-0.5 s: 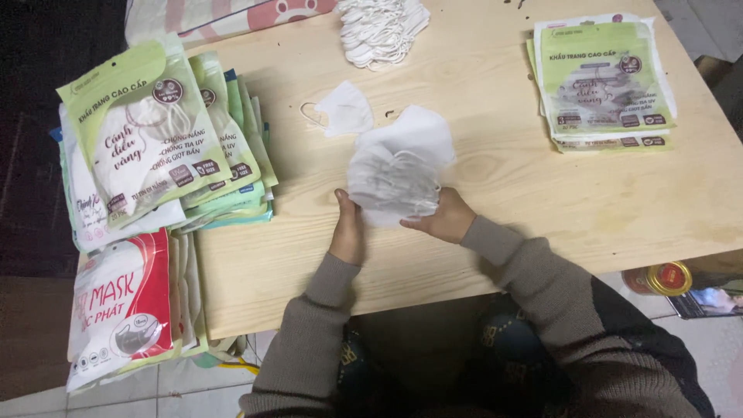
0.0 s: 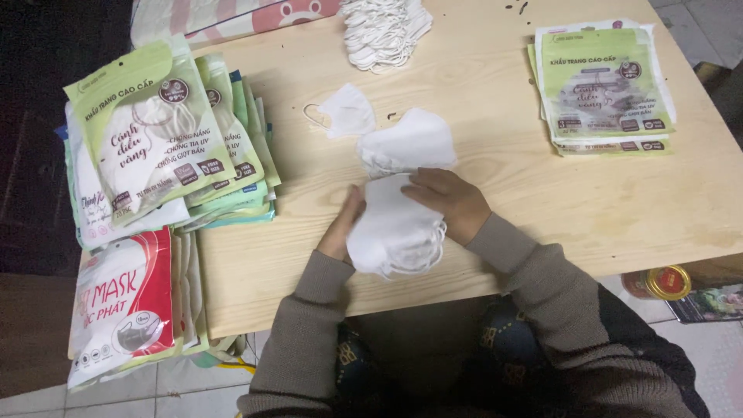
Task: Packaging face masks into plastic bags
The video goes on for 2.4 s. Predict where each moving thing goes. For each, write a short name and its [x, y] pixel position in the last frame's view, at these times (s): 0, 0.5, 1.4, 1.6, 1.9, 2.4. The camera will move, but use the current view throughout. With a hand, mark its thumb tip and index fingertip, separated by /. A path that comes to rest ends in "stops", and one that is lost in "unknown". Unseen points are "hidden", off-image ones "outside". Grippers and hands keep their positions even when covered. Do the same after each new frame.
stack of white folded face masks: [395, 225] [398, 226] [378, 224] [375, 235] [379, 238] [381, 239]
left hand: [359, 179]/[388, 186] [382, 213]/[389, 203] [342, 186]/[363, 186] [342, 186]/[362, 192] [345, 187]/[365, 200] [349, 186]/[370, 203]
right hand: [415, 219]/[406, 188] [435, 186]/[426, 154] [380, 246]/[380, 221] [393, 251]/[382, 222] [402, 241]/[392, 223] [402, 231]/[390, 218]

